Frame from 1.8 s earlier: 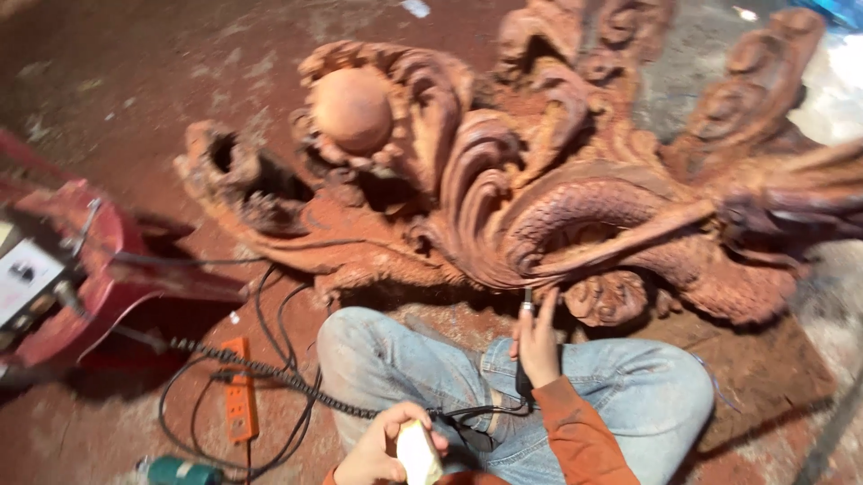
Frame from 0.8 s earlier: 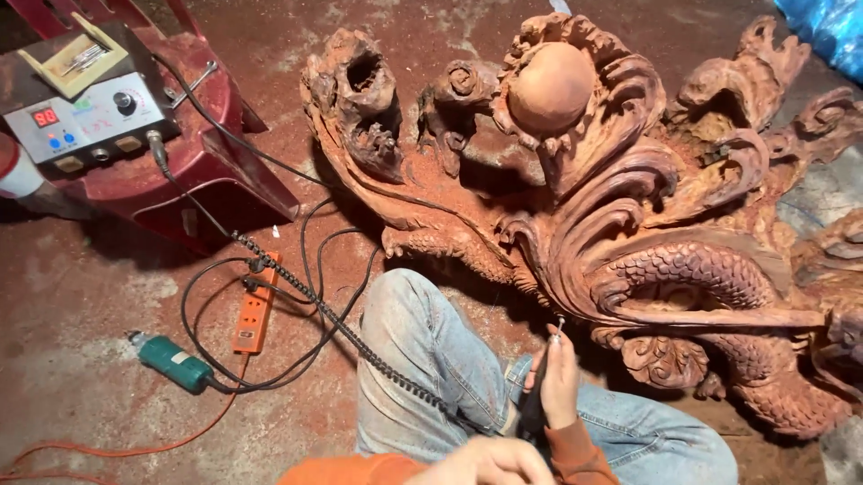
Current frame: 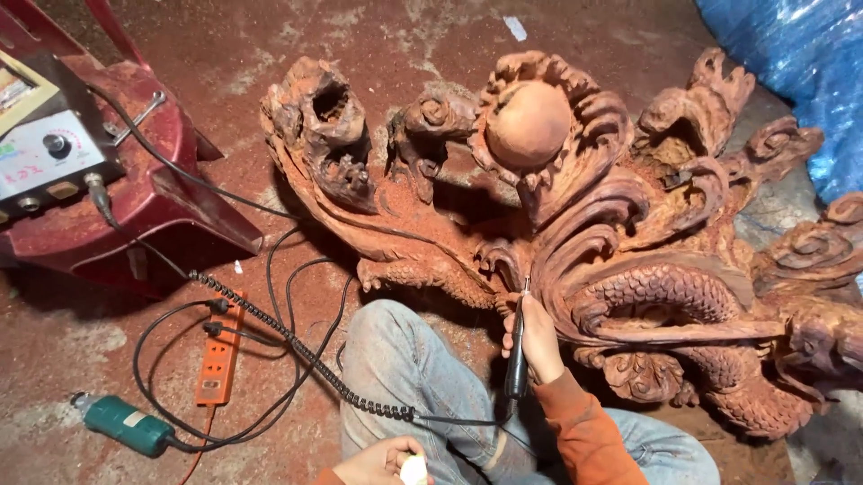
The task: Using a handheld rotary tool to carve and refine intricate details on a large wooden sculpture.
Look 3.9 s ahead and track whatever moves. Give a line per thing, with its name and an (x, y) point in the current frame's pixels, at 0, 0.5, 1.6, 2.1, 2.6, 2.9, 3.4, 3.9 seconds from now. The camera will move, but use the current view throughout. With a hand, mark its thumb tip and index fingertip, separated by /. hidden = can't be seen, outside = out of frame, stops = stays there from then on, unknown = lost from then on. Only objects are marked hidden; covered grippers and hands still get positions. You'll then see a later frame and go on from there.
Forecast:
black rotary carving handpiece: (518, 350) (523, 332) stops
right hand: (530, 294)/(510, 295) (533, 275)/(508, 285) stops

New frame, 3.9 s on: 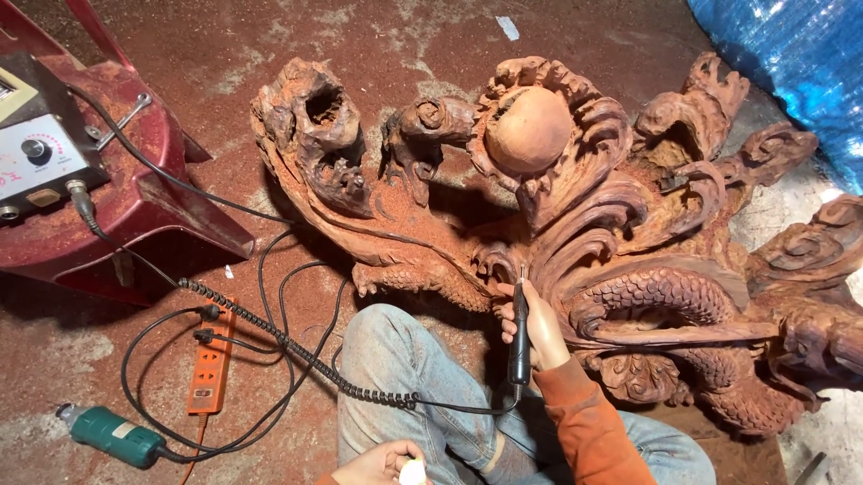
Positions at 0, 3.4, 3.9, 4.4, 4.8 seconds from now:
black rotary carving handpiece: (519, 338) (524, 382) (525, 386) (532, 396) (542, 397)
pale piece of fruit: (413, 473) hidden hidden (406, 456) (390, 468)
right hand: (528, 279)/(498, 286) (527, 320)/(502, 325) (530, 326)/(505, 330) (535, 333)/(511, 335) (553, 346)/(532, 337)

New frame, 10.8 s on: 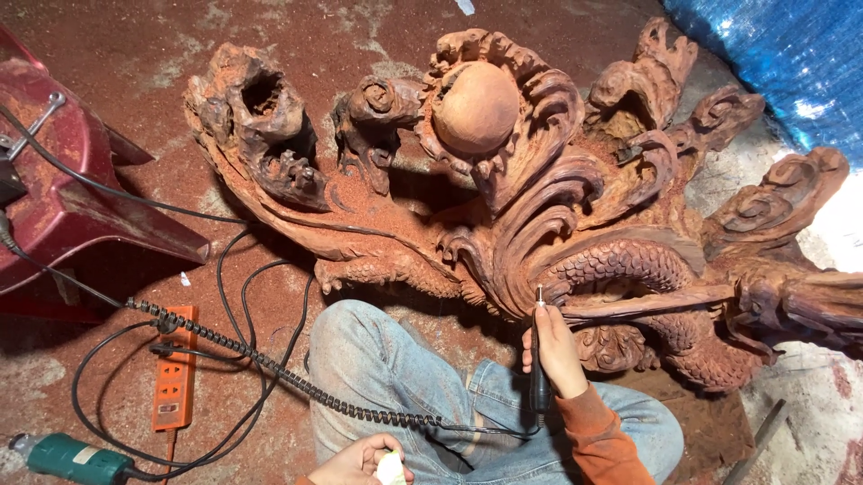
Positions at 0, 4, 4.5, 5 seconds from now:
pale piece of fruit: (391, 469) hidden hidden outside

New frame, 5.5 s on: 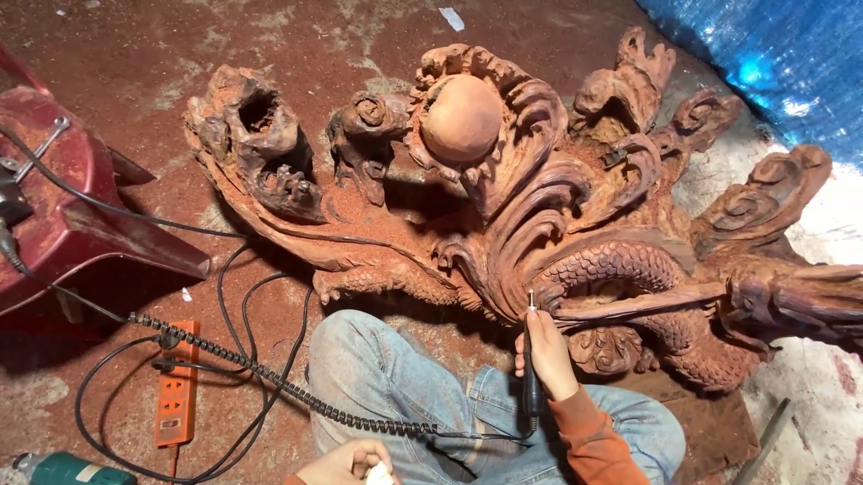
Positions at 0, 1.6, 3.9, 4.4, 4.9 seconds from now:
pale piece of fruit: (379, 476) hidden hidden hidden (357, 458)
left hand: outside/(387, 468) (371, 472)/(374, 464) unknown

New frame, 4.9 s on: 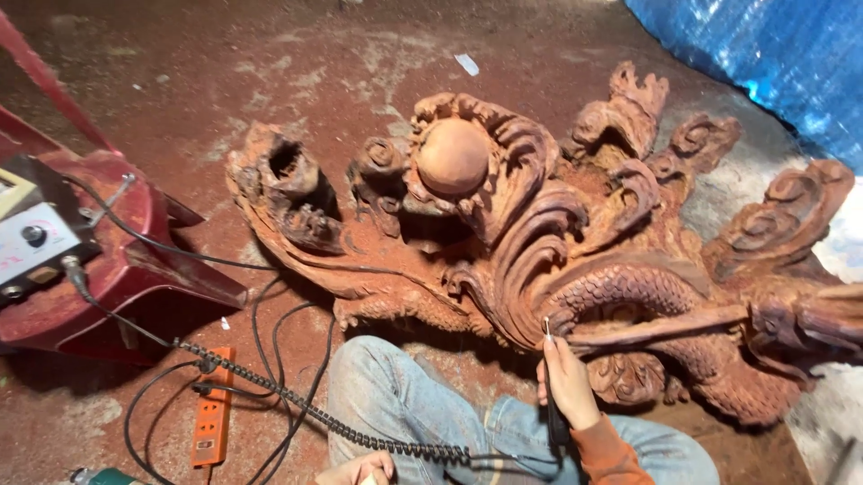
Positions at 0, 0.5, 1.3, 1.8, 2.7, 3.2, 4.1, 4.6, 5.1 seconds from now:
black rotary carving handpiece: (553, 397) (556, 396) (557, 395) (557, 391) (554, 399) (555, 416) (552, 415) (538, 415) (536, 415)
right hand: (548, 344)/(536, 352) (548, 344)/(539, 355) (551, 342)/(540, 353) (553, 338)/(541, 349) (546, 343)/(536, 358) (552, 362)/(539, 367) (552, 361)/(539, 366) (539, 361)/(525, 365) (536, 360)/(521, 366)

